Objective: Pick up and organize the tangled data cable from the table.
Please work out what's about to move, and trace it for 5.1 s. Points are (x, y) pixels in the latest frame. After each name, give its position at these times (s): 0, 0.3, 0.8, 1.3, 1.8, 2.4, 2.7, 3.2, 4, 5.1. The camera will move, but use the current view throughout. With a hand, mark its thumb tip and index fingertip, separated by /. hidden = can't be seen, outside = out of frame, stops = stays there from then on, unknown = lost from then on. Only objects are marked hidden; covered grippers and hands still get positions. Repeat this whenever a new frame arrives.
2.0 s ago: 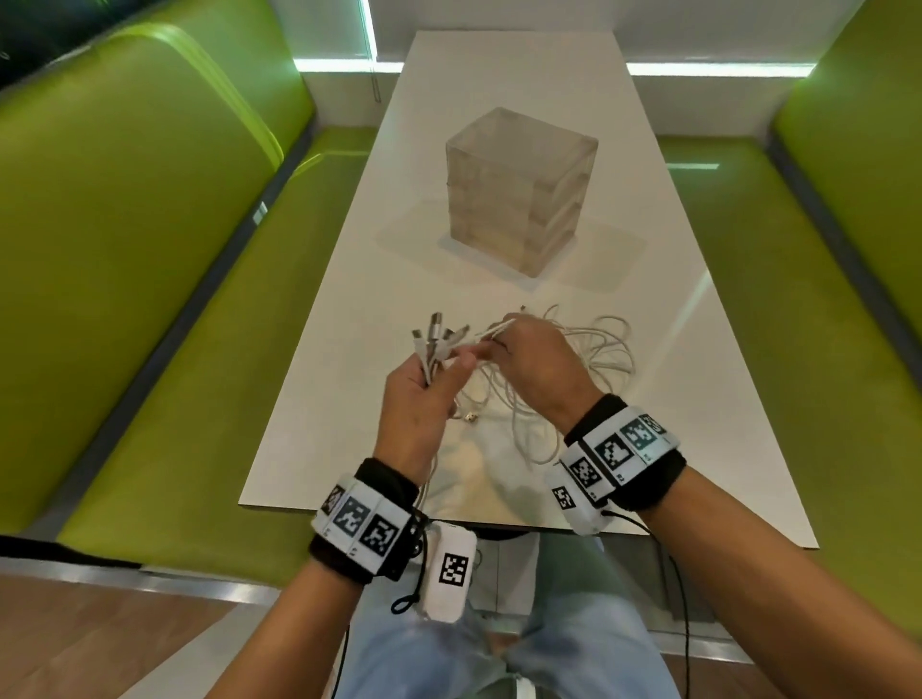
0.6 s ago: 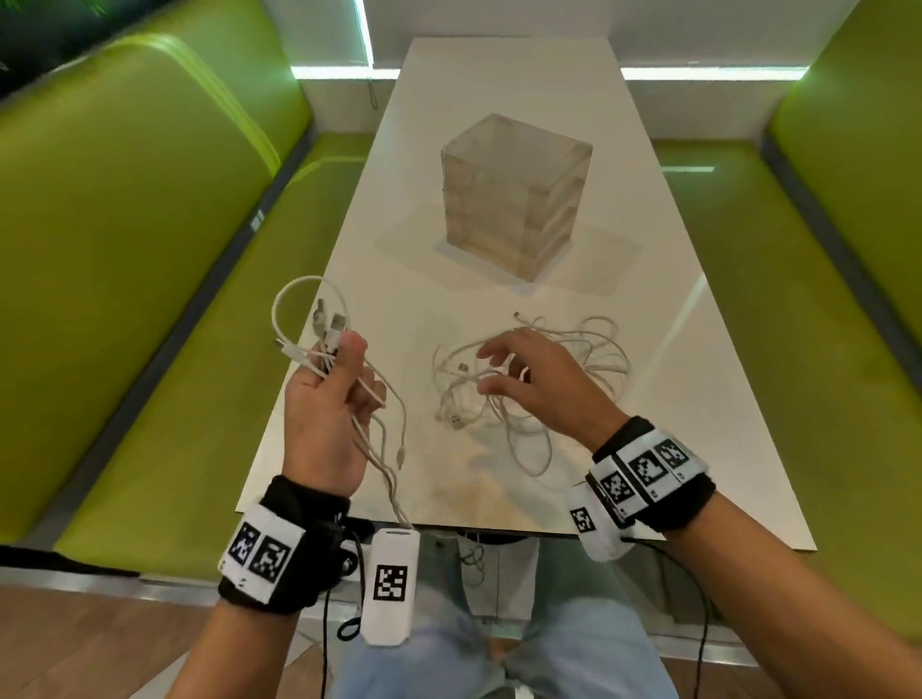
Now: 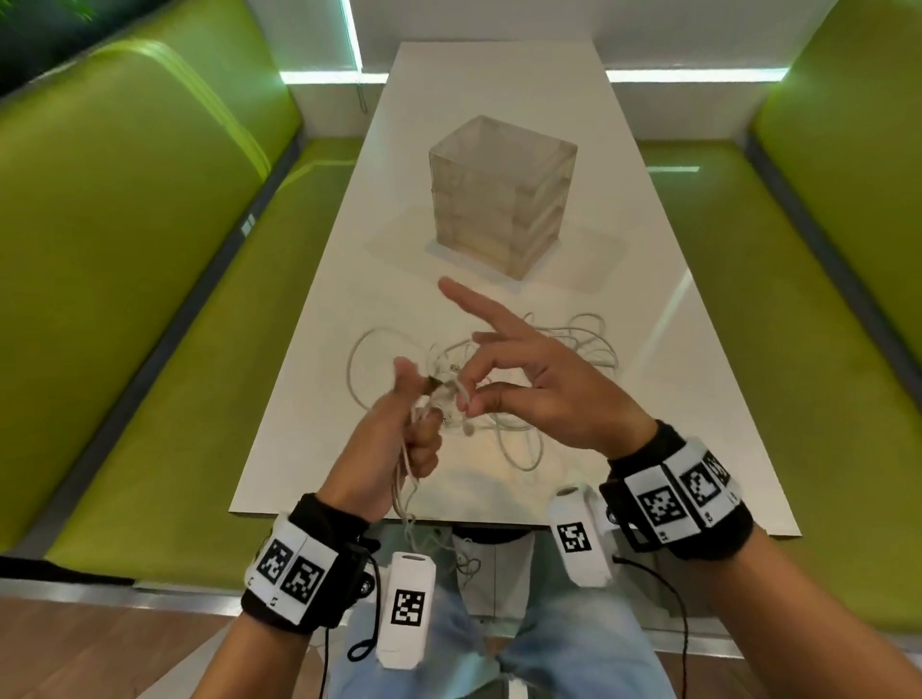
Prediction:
bunch of white USB cables: (421, 404) (424, 433) (364, 385) (376, 383) (425, 389) (433, 392) (430, 411) (465, 483) (443, 417) (477, 357)
tangle of white data cables: (536, 360) (536, 360) (536, 360) (536, 360) (536, 360) (536, 360) (536, 360) (536, 360) (525, 374) (535, 398)
left hand: (414, 356)/(440, 401) (504, 455)/(499, 472) (364, 346)/(386, 369) (373, 336)/(395, 369) (417, 339)/(441, 363) (434, 362)/(453, 348) (431, 368)/(453, 386) (491, 411)/(489, 443) (451, 389)/(454, 422) (493, 339)/(512, 337)
right hand: (462, 409)/(465, 409) (434, 436)/(433, 432) (475, 455)/(464, 456) (527, 478)/(495, 470) (424, 467)/(418, 448) (467, 441)/(473, 483) (441, 449)/(429, 465) (437, 359)/(423, 375) (579, 396)/(587, 389) (496, 342)/(521, 319)

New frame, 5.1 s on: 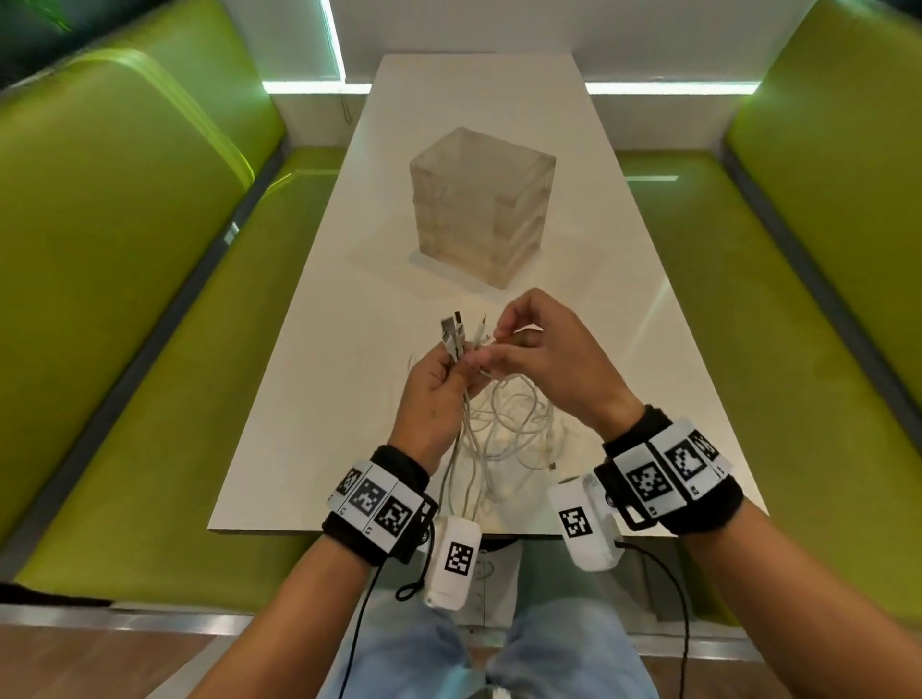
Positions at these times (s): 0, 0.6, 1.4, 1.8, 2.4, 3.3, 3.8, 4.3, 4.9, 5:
bunch of white USB cables: (458, 368) (432, 368) (369, 361) (262, 364) (405, 392) (429, 378) (336, 372) (405, 370) (415, 362) (391, 358)
tangle of white data cables: (511, 411) (493, 418) (487, 407) (484, 411) (492, 431) (483, 429) (474, 414) (476, 422) stops
left hand: (474, 349)/(492, 348) (429, 341)/(449, 353) (357, 325)/(378, 334) (228, 304)/(246, 316) (425, 354)/(446, 353) (457, 374)/(465, 393) (350, 339)/(358, 369) (420, 358)/(438, 363) (443, 356)/(448, 344) (425, 348)/(430, 340)
right hand: (476, 353)/(501, 330) (477, 366)/(478, 354) (462, 367)/(454, 340) (494, 384)/(500, 403) (440, 387)/(456, 405) (459, 369)/(464, 377) (483, 353)/(480, 351) (453, 359)/(460, 362) (440, 385)/(447, 362) (442, 398)/(450, 382)

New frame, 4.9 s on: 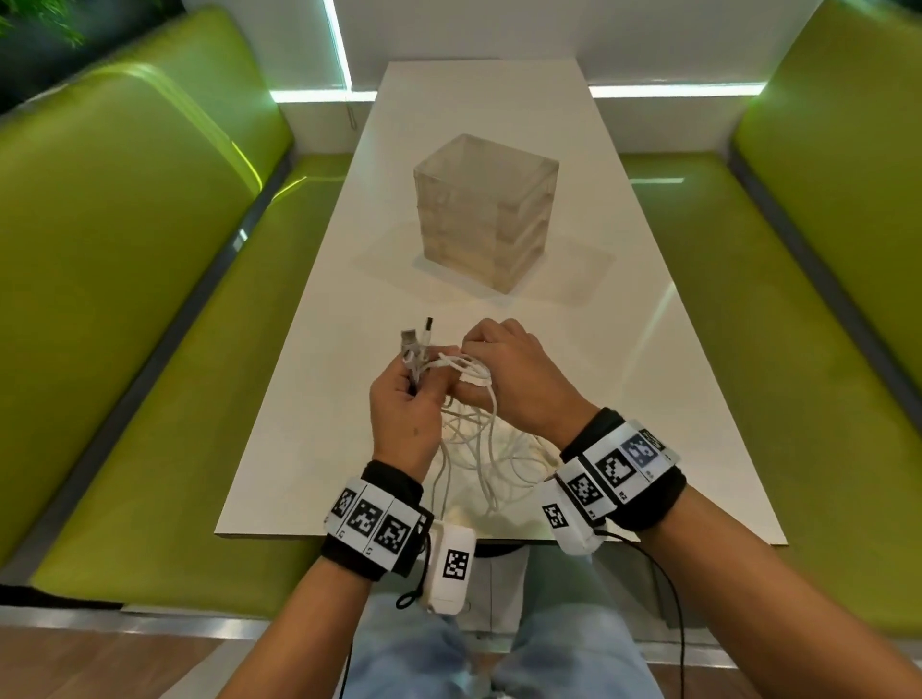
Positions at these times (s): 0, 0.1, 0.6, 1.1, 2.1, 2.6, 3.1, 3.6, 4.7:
bunch of white USB cables: (418, 368) (394, 364) (316, 356) (420, 372) (397, 361) (341, 367) (352, 370) (296, 352) (342, 405)
tangle of white data cables: (487, 429) (485, 425) (497, 389) (483, 395) (476, 398) (483, 402) (486, 402) (483, 405) (490, 412)
left hand: (446, 361)/(451, 349) (428, 353)/(433, 346) (332, 323)/(341, 322) (446, 367)/(453, 374) (420, 350)/(437, 348) (358, 343)/(368, 339) (376, 342)/(393, 345) (302, 301)/(312, 314) (352, 355)/(376, 376)
right hand: (443, 390)/(450, 366) (445, 403)/(453, 387) (473, 377)/(487, 368) (449, 363)/(455, 363) (454, 376)/(456, 360) (448, 386)/(467, 386) (472, 379)/(467, 372) (483, 402)/(494, 379) (474, 473)/(464, 452)

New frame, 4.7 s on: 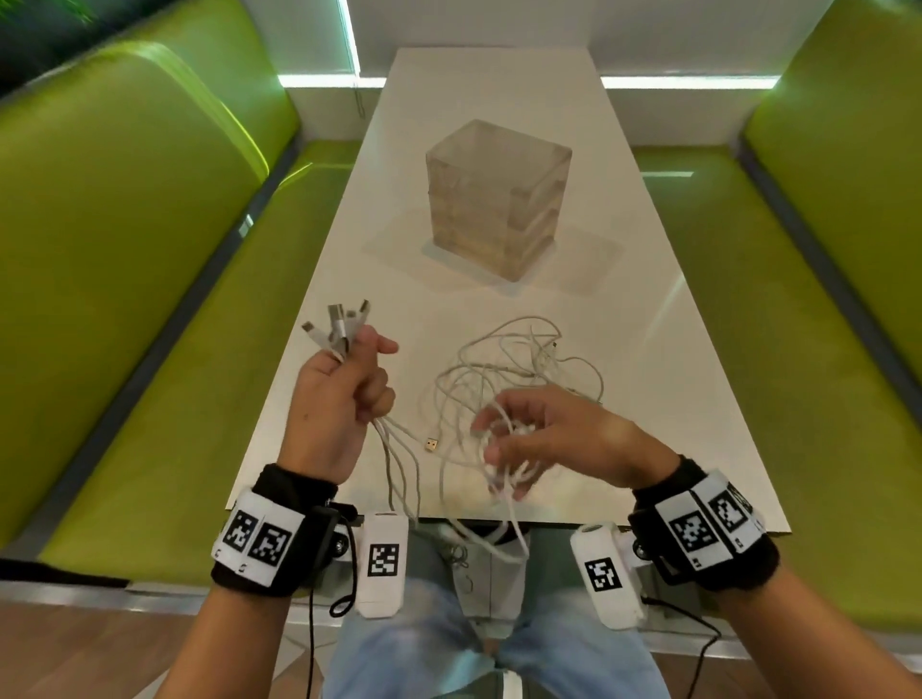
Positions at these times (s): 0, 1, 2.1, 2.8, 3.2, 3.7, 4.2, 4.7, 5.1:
bunch of white USB cables: (357, 382) (333, 371) (358, 363) (377, 366) (405, 377) (379, 391) (406, 382) (387, 377) (360, 386)
tangle of white data cables: (504, 392) (521, 395) (521, 395) (521, 395) (521, 395) (521, 380) (522, 377) (520, 373) (506, 384)
left hand: (368, 333)/(391, 355) (314, 300)/(346, 322) (344, 289)/(376, 317) (372, 298)/(403, 329) (396, 308)/(417, 349) (373, 343)/(401, 349) (405, 348)/(430, 346) (370, 333)/(395, 336) (344, 330)/(371, 342)
right hand: (486, 452)/(476, 433) (501, 566)/(502, 570) (494, 526)/(470, 504) (442, 487)/(459, 372) (392, 451)/(399, 481) (448, 422)/(425, 422) (430, 356)/(434, 359) (439, 417)/(446, 434) (467, 343)/(474, 375)

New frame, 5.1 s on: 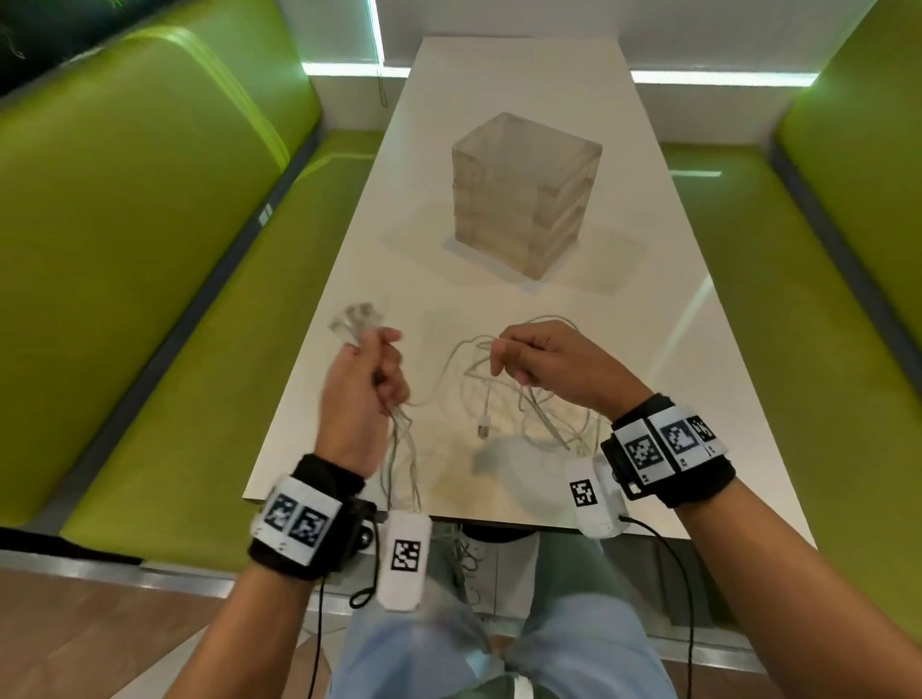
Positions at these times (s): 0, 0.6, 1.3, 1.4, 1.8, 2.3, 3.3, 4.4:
bunch of white USB cables: (382, 382) (373, 374) (438, 363) (417, 362) (308, 355) (438, 371) (443, 373) (448, 404)
tangle of white data cables: (530, 386) (538, 378) (539, 387) (540, 387) (554, 387) (541, 397) (534, 398) (544, 424)
left hand: (368, 325)/(395, 339) (369, 322)/(384, 334) (459, 344)/(458, 366) (435, 333)/(433, 354) (296, 307)/(305, 326) (467, 361)/(468, 383) (467, 371)/(472, 378) (475, 420)/(470, 430)
right hand: (492, 343)/(497, 376) (502, 379)/(511, 392) (472, 378)/(475, 393) (471, 383)/(458, 377) (508, 410)/(512, 421) (478, 353)/(476, 364) (476, 378)/(481, 397) (468, 384)/(457, 327)

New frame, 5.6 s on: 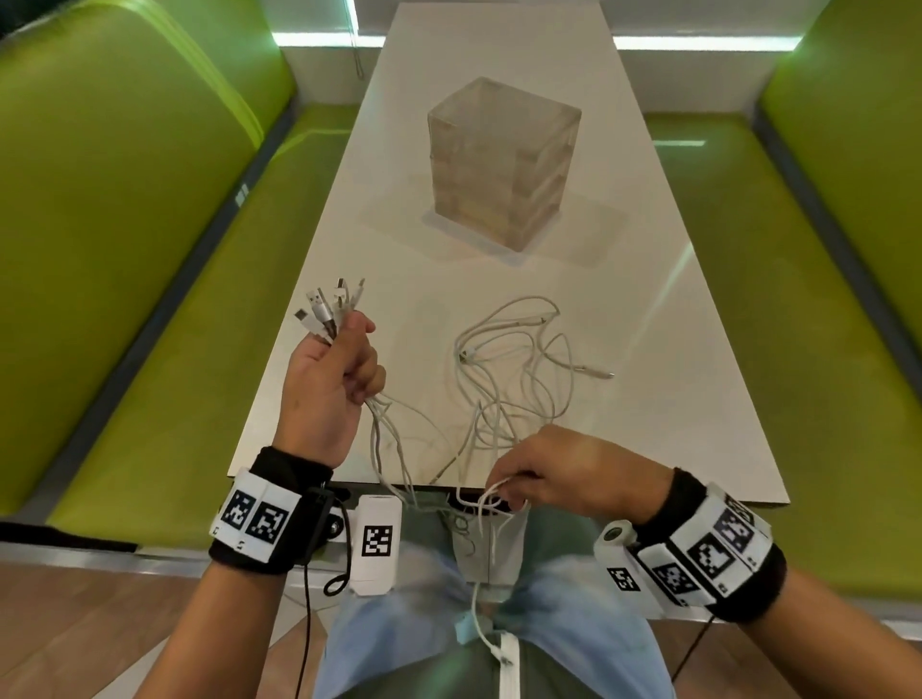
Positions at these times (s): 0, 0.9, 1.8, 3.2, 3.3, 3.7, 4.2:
bunch of white USB cables: (357, 368) (378, 358) (425, 361) (309, 336) (309, 339) (446, 351) (288, 344)
tangle of white data cables: (516, 375) (516, 375) (512, 351) (515, 350) stops
left hand: (354, 317)/(365, 335) (377, 302)/(388, 324) (411, 313)/(444, 319) (293, 273)/(312, 277) (294, 278)/(314, 281) (476, 341)/(485, 335) (280, 281)/(290, 287)
right hand: (505, 486)/(493, 497) (489, 426)/(454, 407) (448, 372)/(449, 383) (517, 353)/(511, 371) (525, 337)/(509, 352) (465, 350)/(472, 368) (519, 355)/(519, 354)

